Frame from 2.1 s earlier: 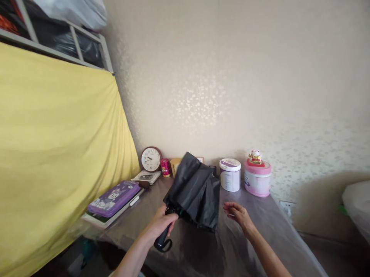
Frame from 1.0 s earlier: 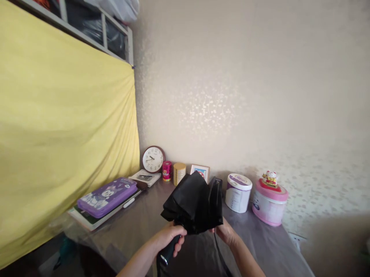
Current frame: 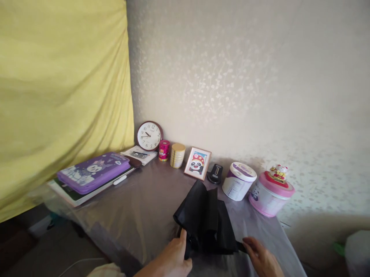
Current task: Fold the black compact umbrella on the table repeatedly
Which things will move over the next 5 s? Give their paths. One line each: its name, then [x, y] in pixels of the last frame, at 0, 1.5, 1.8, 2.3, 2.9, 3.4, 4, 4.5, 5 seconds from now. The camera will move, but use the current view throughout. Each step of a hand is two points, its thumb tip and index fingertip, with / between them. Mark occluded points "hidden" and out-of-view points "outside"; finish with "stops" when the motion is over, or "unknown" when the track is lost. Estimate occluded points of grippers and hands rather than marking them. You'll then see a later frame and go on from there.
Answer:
black compact umbrella: [202, 223] [203, 233] [203, 235] [203, 239] [206, 233] [206, 231] [205, 233] [206, 233] [201, 231]
left hand: [189, 260]/[187, 227] [179, 270]/[186, 231] [185, 254]/[188, 227] [196, 266]/[197, 229] [195, 264]/[197, 229] [191, 261]/[197, 228] [178, 266]/[193, 227] [179, 263]/[194, 227] [179, 263]/[189, 226]
right hand: [241, 242]/[241, 243] [193, 199]/[191, 202] [193, 200]/[192, 202] [191, 215]/[188, 217] [203, 195]/[200, 195] [203, 195]/[200, 192] [235, 232]/[235, 224] [226, 245]/[232, 236] [208, 215]/[208, 205]

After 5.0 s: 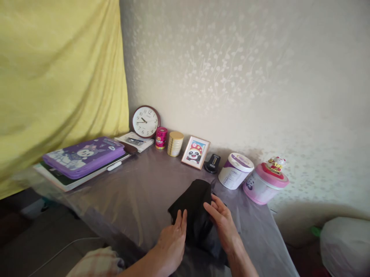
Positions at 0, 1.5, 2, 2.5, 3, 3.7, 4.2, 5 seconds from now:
left hand: [176, 245]/[186, 212] [192, 241]/[195, 219] [190, 240]/[195, 219] [190, 239]/[196, 219] [189, 241]/[196, 221] [184, 241]/[195, 218] [181, 242]/[194, 216] [177, 242]/[183, 211]
right hand: [206, 202]/[206, 193] [183, 203]/[179, 202] [195, 198]/[190, 194] [196, 186]/[193, 183] [180, 204]/[174, 213] [225, 201]/[226, 197] [221, 221]/[220, 217] [196, 191]/[196, 183]

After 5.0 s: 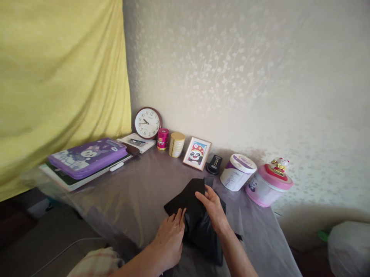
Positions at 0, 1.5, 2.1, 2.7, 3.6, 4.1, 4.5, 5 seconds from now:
left hand: [178, 244]/[184, 213] [189, 238]/[195, 216] [187, 240]/[195, 219] [182, 243]/[194, 214] [182, 236]/[193, 214] [180, 239]/[192, 212] [176, 241]/[191, 212] [175, 240]/[189, 208]
right hand: [197, 192]/[197, 185] [191, 198]/[186, 197] [198, 186]/[194, 181] [186, 200]/[180, 199] [226, 226]/[225, 220] [226, 222]/[225, 219] [218, 221]/[216, 216] [212, 200]/[208, 194]

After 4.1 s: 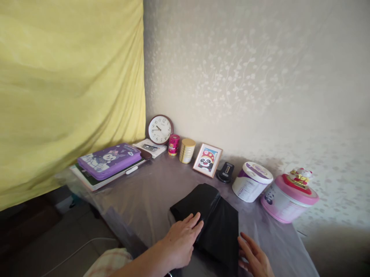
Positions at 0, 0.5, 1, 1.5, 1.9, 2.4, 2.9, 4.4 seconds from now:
left hand: [191, 249]/[203, 221] [187, 251]/[202, 222] [186, 250]/[200, 217] [187, 250]/[190, 224] [186, 251]/[194, 214] [186, 252]/[195, 216] [186, 252]/[192, 215] [195, 243]/[199, 217]
right hand: [240, 236]/[239, 234] [231, 234]/[228, 229] [224, 211]/[220, 204] unknown

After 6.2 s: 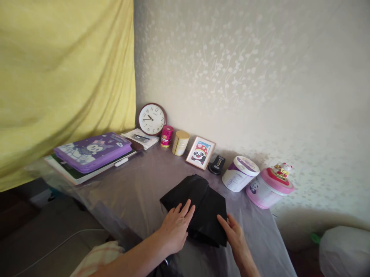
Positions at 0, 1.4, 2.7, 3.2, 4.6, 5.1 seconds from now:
black compact umbrella: [197, 208] [192, 205] [195, 207] [195, 207] [309, 271] [226, 220]
left hand: [183, 234]/[194, 206] [190, 219]/[189, 221] [190, 223]/[194, 208] [175, 236]/[193, 208] outside/[239, 211] [204, 238]/[197, 200]

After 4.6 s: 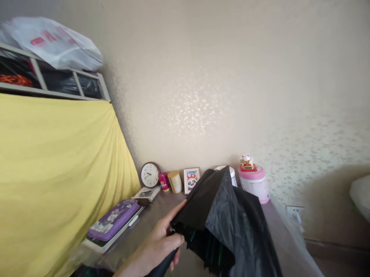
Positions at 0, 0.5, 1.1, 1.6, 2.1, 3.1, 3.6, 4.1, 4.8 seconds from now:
black compact umbrella: [223, 219] [204, 223] [203, 231] [198, 229] [193, 230] [197, 228] [199, 229] [198, 232] [195, 228]
left hand: [182, 240]/[180, 204] [185, 243]/[182, 218] [188, 264]/[189, 232] [189, 265]/[187, 231] [190, 267]/[187, 235] [186, 268]/[189, 247] [193, 261]/[199, 245] [191, 268]/[196, 239] [196, 261]/[195, 243]

